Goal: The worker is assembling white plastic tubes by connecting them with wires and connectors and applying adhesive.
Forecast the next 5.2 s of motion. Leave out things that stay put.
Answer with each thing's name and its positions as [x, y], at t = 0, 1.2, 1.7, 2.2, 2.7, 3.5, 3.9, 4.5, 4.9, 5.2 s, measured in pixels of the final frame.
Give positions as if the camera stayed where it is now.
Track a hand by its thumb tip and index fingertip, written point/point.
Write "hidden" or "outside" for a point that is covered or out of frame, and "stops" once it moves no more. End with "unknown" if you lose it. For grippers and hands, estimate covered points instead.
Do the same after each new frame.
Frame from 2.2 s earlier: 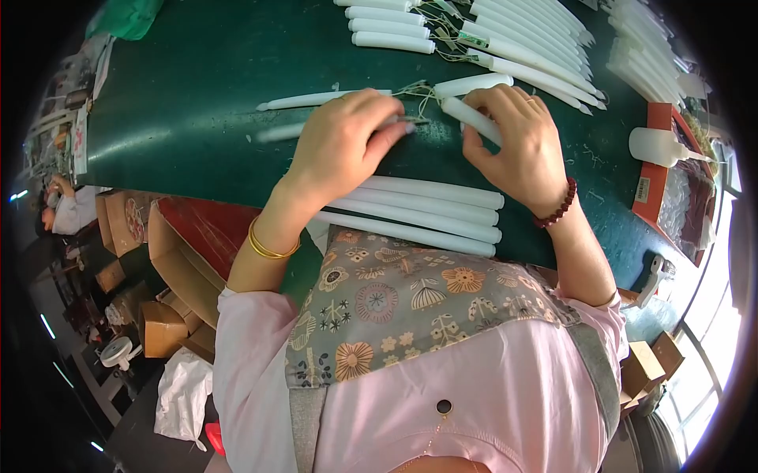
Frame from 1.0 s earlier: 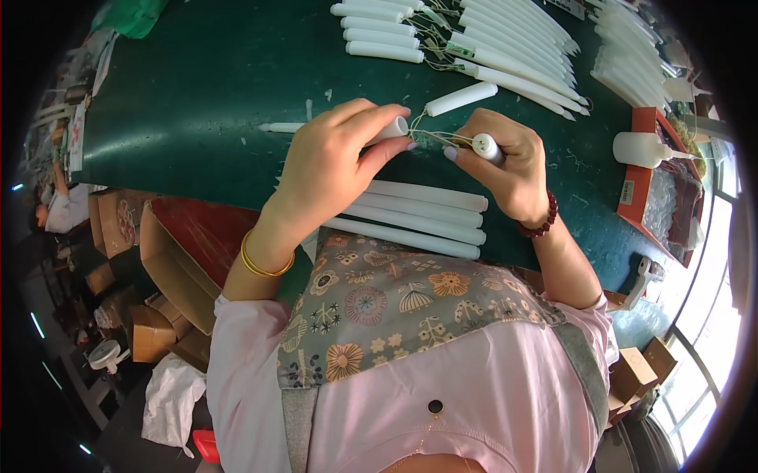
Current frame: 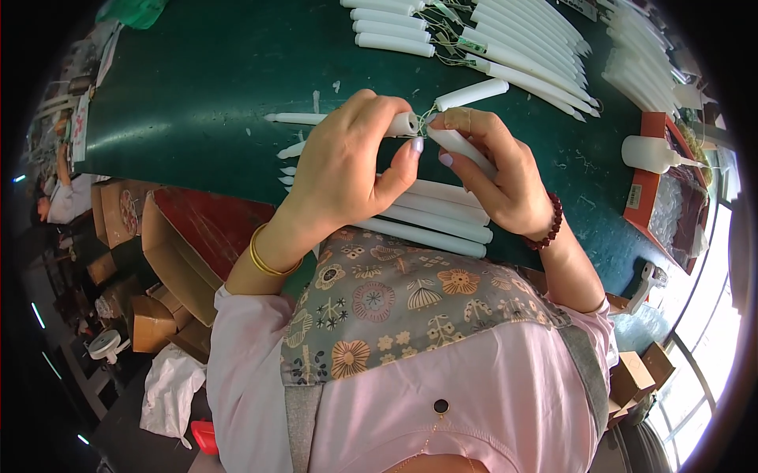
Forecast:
white two-part wired candle tube: [400, 124] [397, 169] [396, 164] [406, 171] stops
white two-part wired candle tube: [308, 118] [308, 118] [308, 118] [377, 123] [407, 90] [404, 124] [409, 135] [398, 112] [402, 128] [404, 136]
left hand: [416, 143]/[407, 113] [406, 181]/[405, 158] [418, 182]/[424, 158] [405, 157]/[394, 137] [420, 111]/[422, 87] [428, 159]/[409, 123] [423, 150]/[403, 134] [408, 125]/[412, 92] [402, 149]/[409, 122] [400, 151]/[415, 126]
right hand: [452, 157]/[436, 118] [443, 193]/[437, 168] [448, 193]/[442, 162] [472, 116]/[464, 97] [449, 131]/[439, 96] [453, 149]/[460, 146] [441, 163]/[433, 149] [451, 144]/[431, 104] [461, 160]/[435, 126] [450, 169]/[442, 145]

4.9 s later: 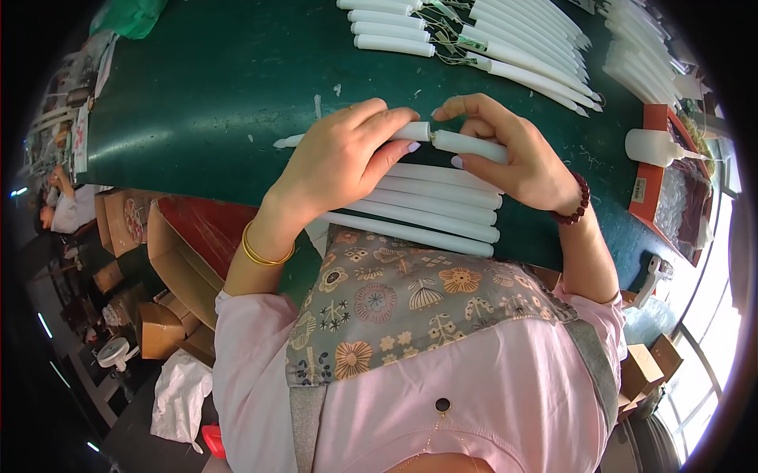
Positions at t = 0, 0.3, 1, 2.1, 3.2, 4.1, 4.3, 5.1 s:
white two-part wired candle tube: [410, 131] [413, 140] [411, 147] [418, 154] hidden hidden hidden hidden
bunch of assembled white candle tubes: [403, 207] [403, 207] [403, 207] [408, 195] outside [228, 2] [233, 2] outside
left hand: [408, 150]/[414, 122] [407, 152]/[421, 126] [419, 159]/[442, 138] [385, 228]/[427, 163] [226, 4]/outside outside outside [240, 7]/[220, 1]
right hand: [468, 159]/[440, 125] [457, 168]/[448, 144] [462, 171]/[458, 143] [479, 102]/[472, 108] [497, 98]/[487, 111] [487, 111]/[479, 114] [489, 105]/[481, 109] [488, 115]/[485, 112]

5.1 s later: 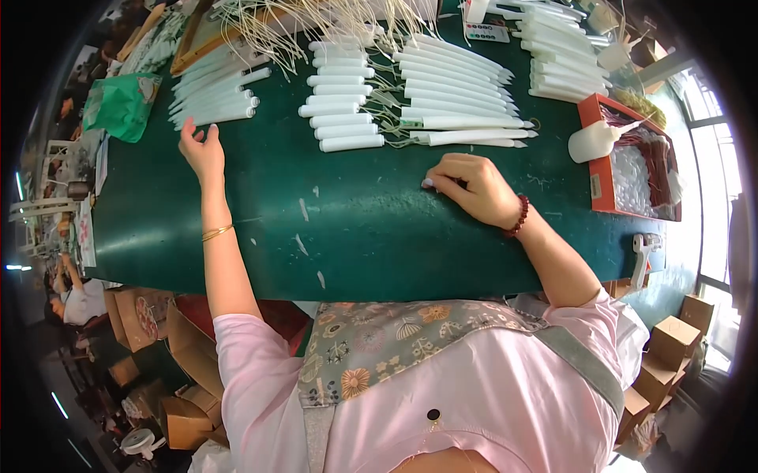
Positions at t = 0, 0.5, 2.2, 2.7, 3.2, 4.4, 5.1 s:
bunch of long tapered white tubes with wires: [459, 115] [459, 108] [460, 57] [326, 184] stops
bunch of short white tubes with wires: [341, 114] [341, 114] [500, 172] [451, 195] [455, 194] [449, 205] [456, 195]
left hand: [214, 125]/[196, 119] [474, 144]/[488, 90] [494, 39]/outside [271, 194]/[266, 165] [362, 222]/[371, 185] [364, 233]/[375, 203] [417, 268]/[435, 208]
right hand: [435, 184]/[433, 181] [537, 105]/[531, 90] [476, 160]/[475, 144] [429, 211]/[416, 161] [466, 201]/[450, 172] [448, 240]/[430, 222] [501, 195]/[518, 154]

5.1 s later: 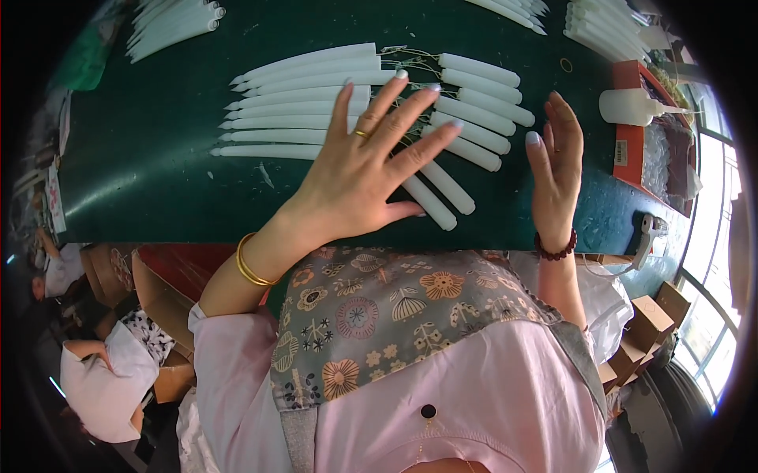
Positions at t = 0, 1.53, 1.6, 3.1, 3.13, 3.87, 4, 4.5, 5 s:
white glue bottle with nozzle: [627, 106] [626, 102] [618, 91] [507, 1] [502, 6] [467, 30] [467, 30] [469, 29] [475, 22]
left hand: [413, 207]/[447, 137] [492, 52]/[521, 32] [509, 65]/[540, 32] [451, 220]/[459, 194] [450, 219]/[459, 191] [446, 212]/[457, 184] stops
right hand: [528, 136]/[555, 95] [626, 94]/[652, 90] [616, 89]/[642, 79] outside outside [458, 3]/[448, 10] [453, 6]/[445, 14] [454, 5]/[445, 13] outside/[450, 2]

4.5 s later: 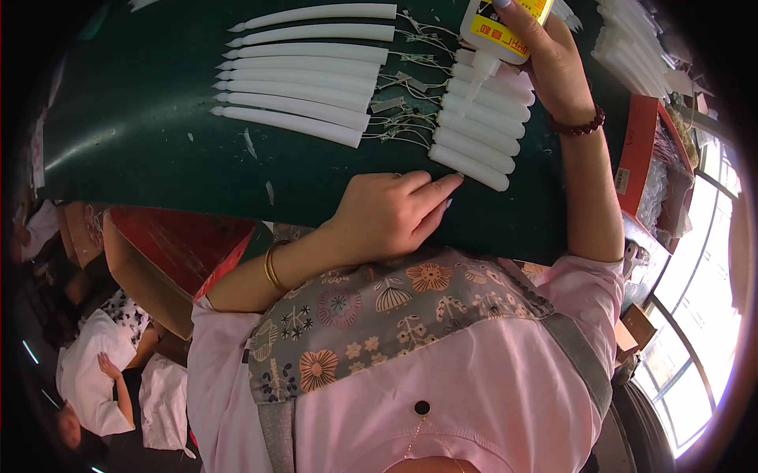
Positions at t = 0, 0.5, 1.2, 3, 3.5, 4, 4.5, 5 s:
white glue bottle with nozzle: [502, 26] [510, 20] [511, 15] [538, 5] [538, 3] [548, 0] [618, 45] [641, 109]
right hand: outside/[480, 4] outside outside outside outside outside [642, 52]/[607, 24] [631, 105]/[619, 87]

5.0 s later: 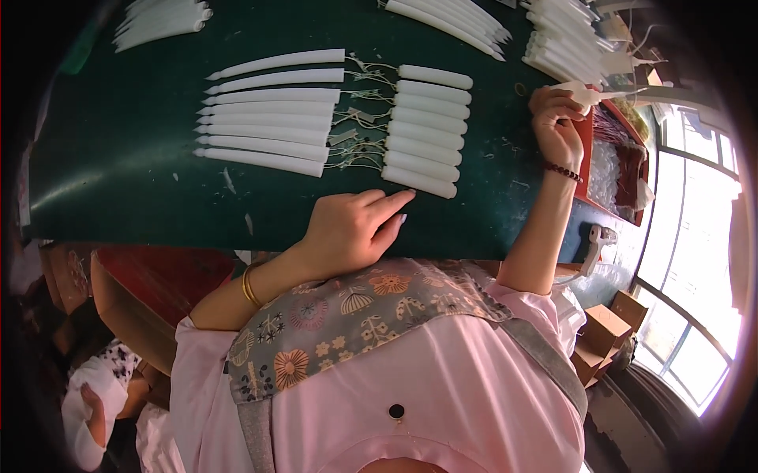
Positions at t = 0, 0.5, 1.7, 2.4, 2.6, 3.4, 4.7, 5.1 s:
white glue bottle with nozzle: [574, 98] [552, 101] stops
white two-part wired candle tube: [296, 164] [311, 166] [306, 207] [331, 218] [319, 218] [327, 190] [340, 228] [336, 227]
white two-part wired candle tube: [300, 150] [300, 150] [300, 150] [300, 150] [300, 150] [300, 150] [300, 150] [319, 151]
left hand: [398, 216]/[414, 194] [318, 182]/[317, 158] [324, 208]/[329, 196] [335, 231]/[331, 202] [338, 231]/[309, 212] [329, 205]/[326, 176] [347, 232]/[343, 202] [333, 165]/[330, 144]
right hand: [566, 97]/[552, 83] [416, 193]/[416, 172] [365, 209]/[354, 180] [346, 227]/[354, 218] [347, 247]/[336, 203] [362, 212]/[353, 183] [389, 220]/[394, 194] [409, 171]/[402, 149]

